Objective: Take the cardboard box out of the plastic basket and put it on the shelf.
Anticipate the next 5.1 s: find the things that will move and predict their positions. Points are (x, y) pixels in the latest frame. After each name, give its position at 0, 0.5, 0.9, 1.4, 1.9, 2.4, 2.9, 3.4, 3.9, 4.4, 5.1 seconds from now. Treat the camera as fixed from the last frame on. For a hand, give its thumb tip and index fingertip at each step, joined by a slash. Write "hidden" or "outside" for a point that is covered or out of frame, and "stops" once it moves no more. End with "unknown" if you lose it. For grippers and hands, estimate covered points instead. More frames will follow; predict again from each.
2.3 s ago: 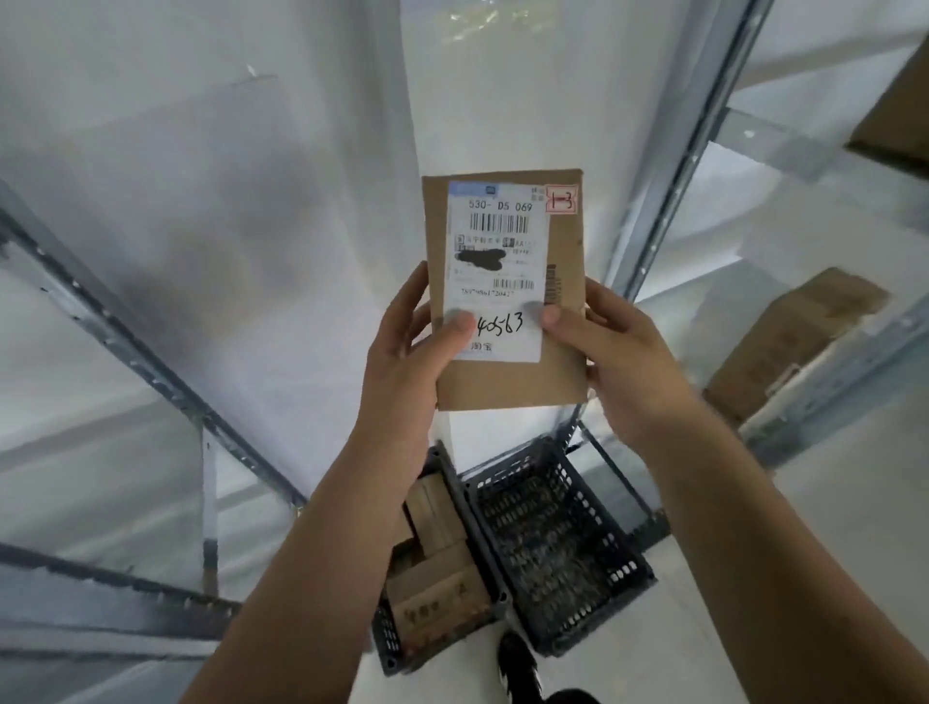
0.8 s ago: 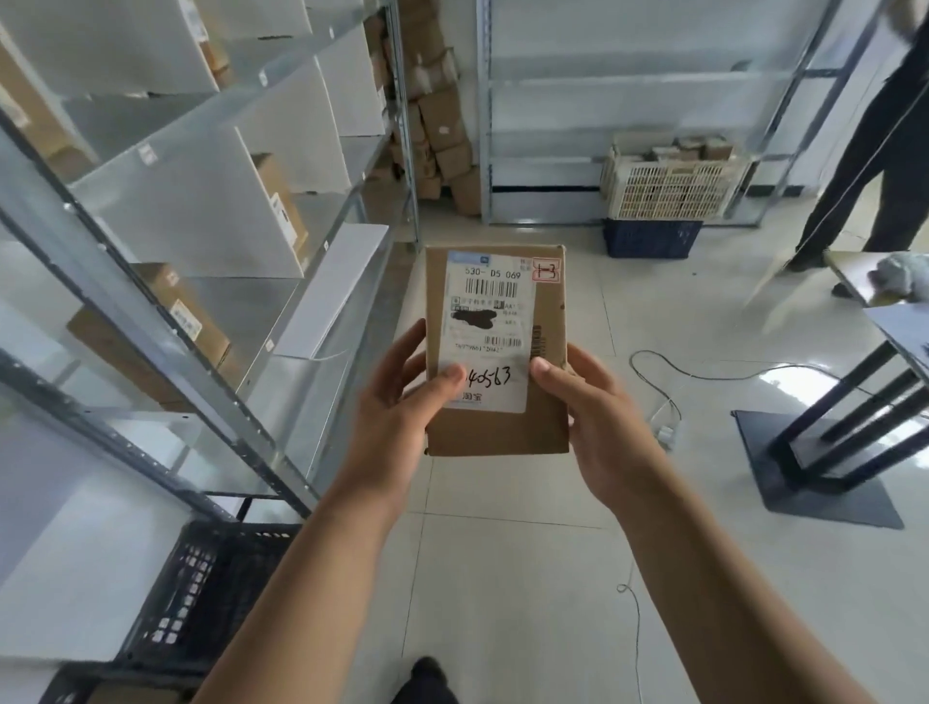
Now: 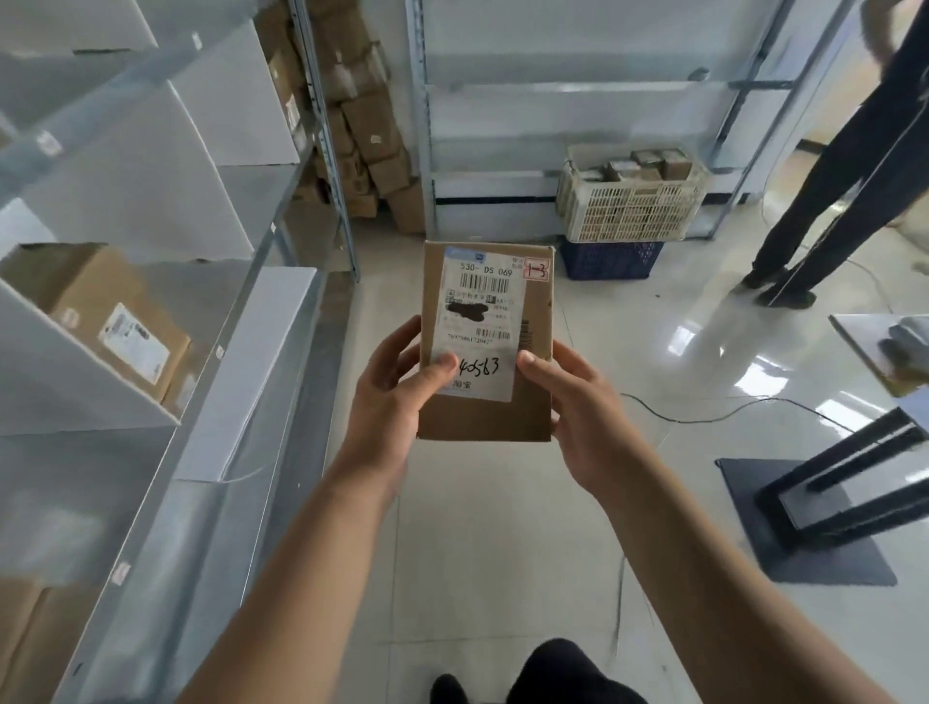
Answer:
small brown cardboard box with white label marked 40563: (486, 341) (504, 214) (493, 151) (416, 71) (357, 37) outside outside outside outside outside outside
left hand: (455, 359)/(436, 321) (486, 225)/(470, 209) (476, 163)/(464, 148) (403, 77)/(392, 68) (350, 44)/(332, 40) outside outside outside outside outside outside
right hand: (516, 362)/(517, 336) (530, 219)/(524, 220) (516, 150)/(508, 156) (434, 72)/(432, 77) (375, 37)/(367, 40) (323, 4)/(302, 6) outside outside outside outside outside

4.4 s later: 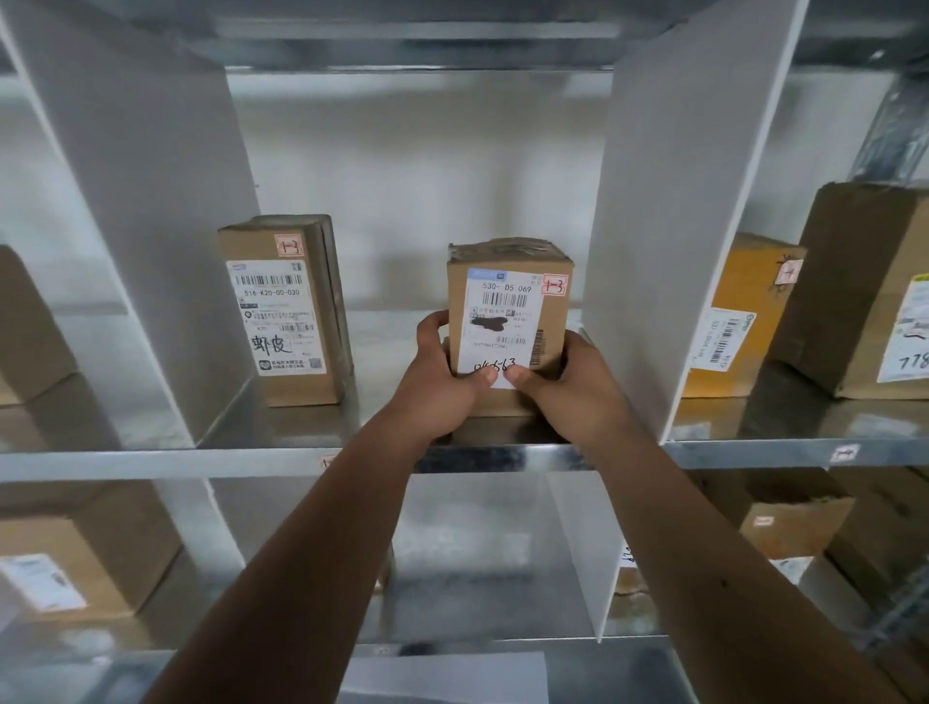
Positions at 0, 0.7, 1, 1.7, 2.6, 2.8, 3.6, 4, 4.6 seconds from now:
left hand: (489, 371)/(450, 315) (464, 398)/(408, 349) (423, 596)/(392, 544) outside outside outside outside outside outside
right hand: (511, 364)/(529, 337) (533, 411)/(576, 363) (467, 568)/(490, 521) outside outside outside outside outside outside

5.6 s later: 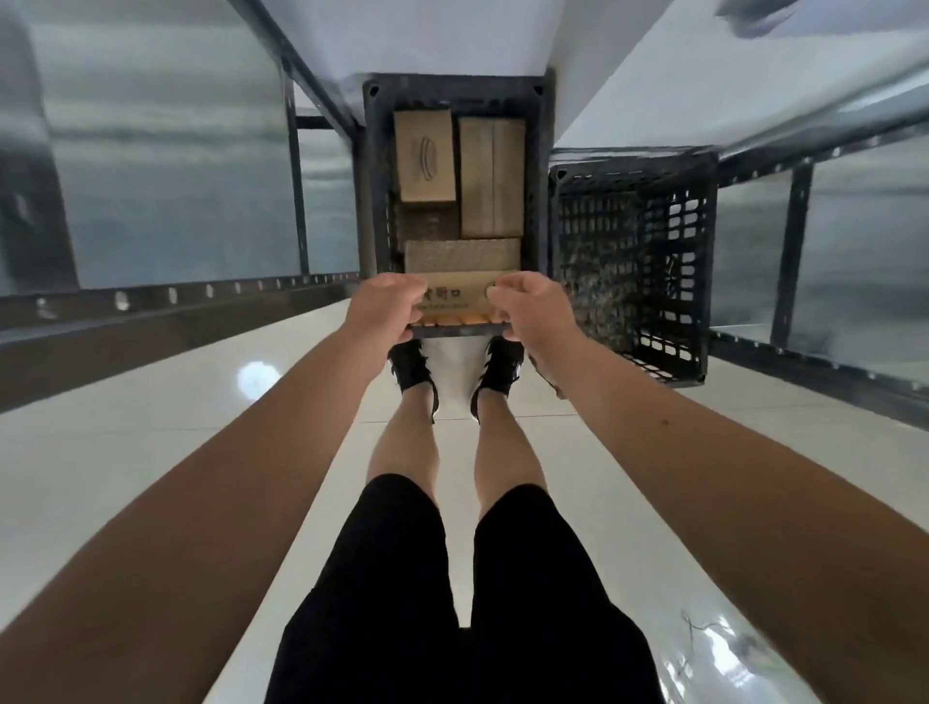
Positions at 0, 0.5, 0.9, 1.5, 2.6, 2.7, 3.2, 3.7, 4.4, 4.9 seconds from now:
printed cardboard box with orange stripe and label marked 7786: (462, 282) (461, 280) (461, 283) (464, 283) outside hidden hidden hidden hidden hidden
right hand: (491, 289)/(493, 282) (497, 269)/(510, 262) (495, 276)/(516, 268) (498, 273)/(510, 276) unknown

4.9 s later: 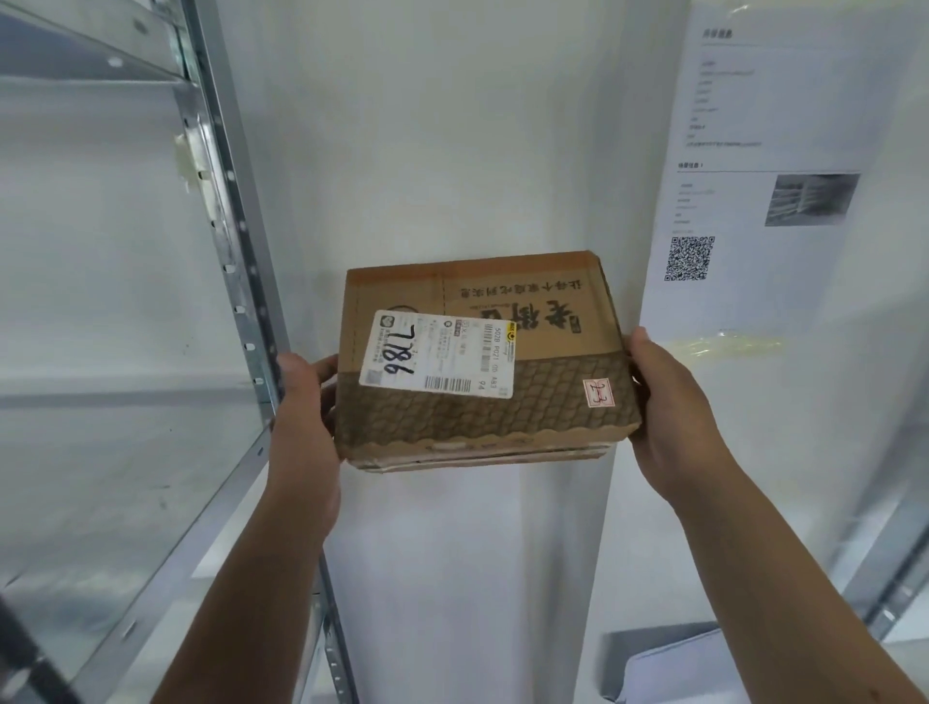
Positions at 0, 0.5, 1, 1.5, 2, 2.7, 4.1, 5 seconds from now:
printed cardboard box with orange stripe and label marked 7786: (483, 360) (456, 383) (466, 365) (518, 353) (535, 422) (649, 549) hidden hidden
left hand: (290, 351)/(357, 344) (333, 368)/(323, 342) (375, 391)/(326, 367) (420, 414)/(388, 375) (479, 436)/(445, 398) (595, 551)/(543, 493) unknown
right hand: (632, 335)/(590, 343) (558, 400)/(566, 343) (555, 374)/(561, 349) (545, 410)/(552, 369) (575, 446)/(592, 405) (712, 572)/(722, 523) unknown

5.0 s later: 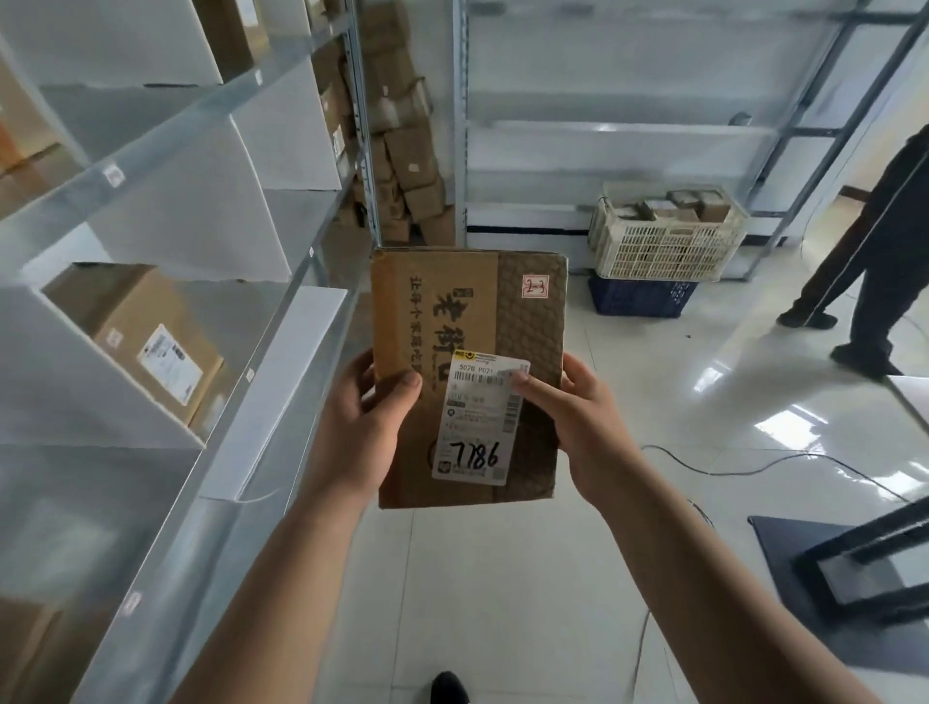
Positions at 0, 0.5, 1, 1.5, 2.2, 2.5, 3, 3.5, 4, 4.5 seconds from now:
printed cardboard box with orange stripe and label marked 7786: (469, 377) (469, 290) (484, 227) (453, 193) (356, 202) (334, 197) (307, 194) (291, 203) (274, 206) (234, 202)
left hand: (411, 368)/(406, 350) (434, 260)/(419, 246) (474, 191)/(458, 183) (437, 159)/(423, 153) (363, 166)/(340, 165) (366, 153)/(330, 157) (352, 166)/(324, 159) (344, 197)/(316, 182) (327, 208)/(305, 188) (289, 206)/(258, 188)
right hand: (511, 374)/(520, 352) (505, 264)/(508, 254) (524, 189)/(523, 182) (477, 152)/(478, 150) (384, 153)/(376, 150) (373, 152)/(356, 146) (361, 162)/(345, 151) (349, 183)/(337, 172) (334, 193)/(320, 182) (296, 187)/(282, 175)

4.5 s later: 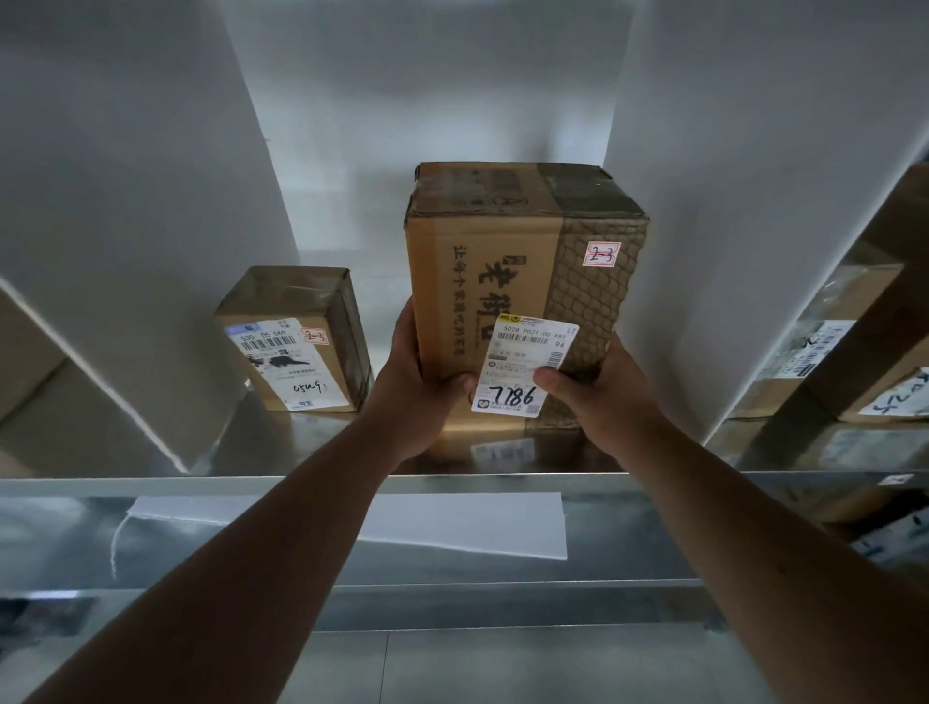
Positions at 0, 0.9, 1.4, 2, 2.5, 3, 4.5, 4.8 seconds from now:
printed cardboard box with orange stripe and label marked 7786: (520, 300) (505, 322) (505, 322) (505, 322) hidden hidden hidden hidden
left hand: (463, 386)/(442, 310) (460, 462)/(408, 406) outside unknown
right hand: (533, 374)/(557, 332) (572, 532)/(594, 466) outside unknown

